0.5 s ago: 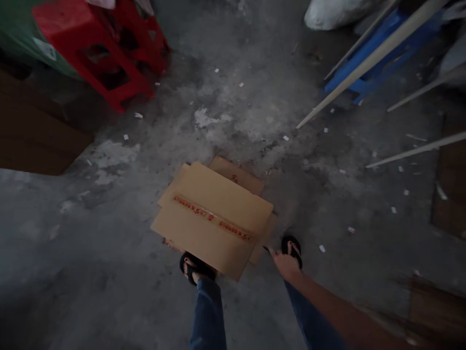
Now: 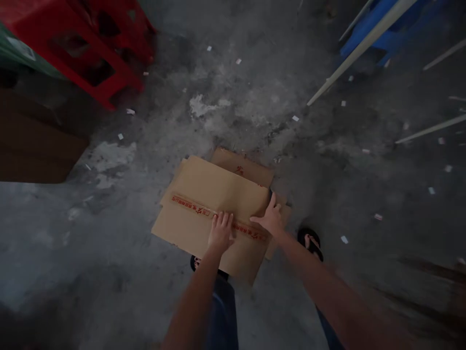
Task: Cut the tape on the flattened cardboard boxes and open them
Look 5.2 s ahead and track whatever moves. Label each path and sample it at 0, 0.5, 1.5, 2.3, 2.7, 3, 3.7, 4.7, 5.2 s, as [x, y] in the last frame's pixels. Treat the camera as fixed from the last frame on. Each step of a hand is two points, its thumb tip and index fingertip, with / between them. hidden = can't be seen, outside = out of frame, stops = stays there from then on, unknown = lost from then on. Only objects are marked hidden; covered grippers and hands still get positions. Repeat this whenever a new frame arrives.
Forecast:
black utility knife: [270, 195] [272, 197] [259, 192] [238, 190] [193, 193] [194, 193] [198, 193] [254, 227] [257, 212]
cardboard box with red-printed tape: [213, 216] [214, 215] [208, 214] [218, 219] [226, 216] [224, 214] [224, 214] [224, 217] [223, 218]
left hand: [231, 239]/[232, 214] [233, 237]/[231, 220] [227, 233]/[227, 219] [231, 230]/[229, 218] [237, 260]/[235, 242] [239, 256]/[238, 240] [239, 253]/[238, 238] [222, 259]/[225, 241] [220, 261]/[223, 242]
right hand: [254, 216]/[275, 194] [253, 217]/[275, 196] [239, 213]/[265, 192] [233, 198]/[237, 187] [196, 196]/[194, 191] [199, 196]/[197, 191] [202, 196]/[202, 192] [262, 233]/[253, 223] unknown

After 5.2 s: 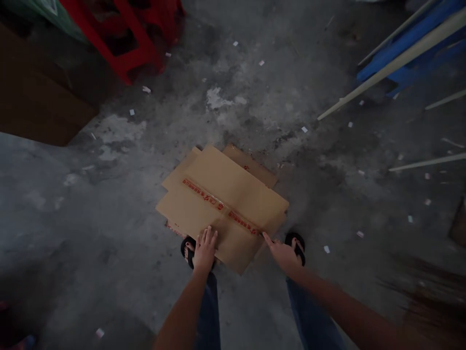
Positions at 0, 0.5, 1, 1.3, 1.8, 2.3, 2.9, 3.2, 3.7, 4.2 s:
black utility knife: [254, 210] [259, 197] [264, 185] [264, 186] [265, 185] [264, 183] [259, 186] [282, 224] [265, 243] [259, 235]
cardboard box with red-printed tape: [222, 209] [220, 206] [213, 207] [213, 207] [213, 205] [212, 205] [207, 224] [217, 211] [208, 205] [206, 205]
left hand: [211, 248]/[216, 232] [225, 232]/[226, 215] [231, 228]/[231, 214] [238, 222]/[231, 214] [240, 225]/[231, 216] [230, 231]/[229, 220] [197, 296]/[192, 284] [215, 216]/[222, 202] [213, 197]/[225, 194] [211, 196]/[222, 194]

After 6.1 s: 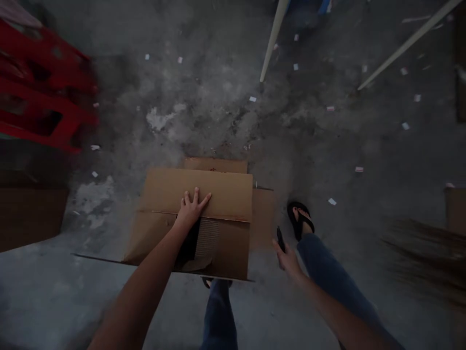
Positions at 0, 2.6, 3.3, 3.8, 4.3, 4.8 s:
black utility knife: hidden hidden [318, 205] [274, 177] [268, 178] [270, 180]
cardboard box with red-printed tape: [193, 222] [186, 227] [211, 194] stops
left hand: [197, 205]/[209, 196] [158, 202]/[156, 188] [219, 208]/[217, 197] [249, 199]/[240, 189] stops

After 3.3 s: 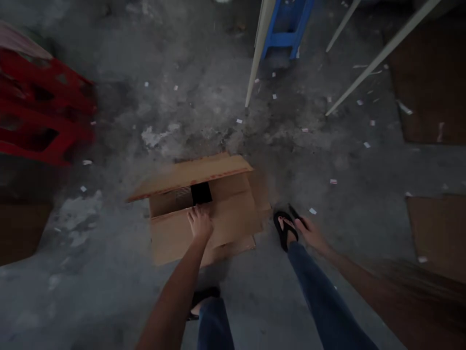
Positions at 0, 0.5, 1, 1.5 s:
black utility knife: [296, 215] [259, 190] [254, 191] [256, 193]
left hand: [208, 221]/[206, 210] [236, 211]/[228, 202] stops
right hand: [296, 217]/[291, 219] [263, 191]/[261, 190] [259, 193]/[260, 192] [260, 195]/[261, 195]

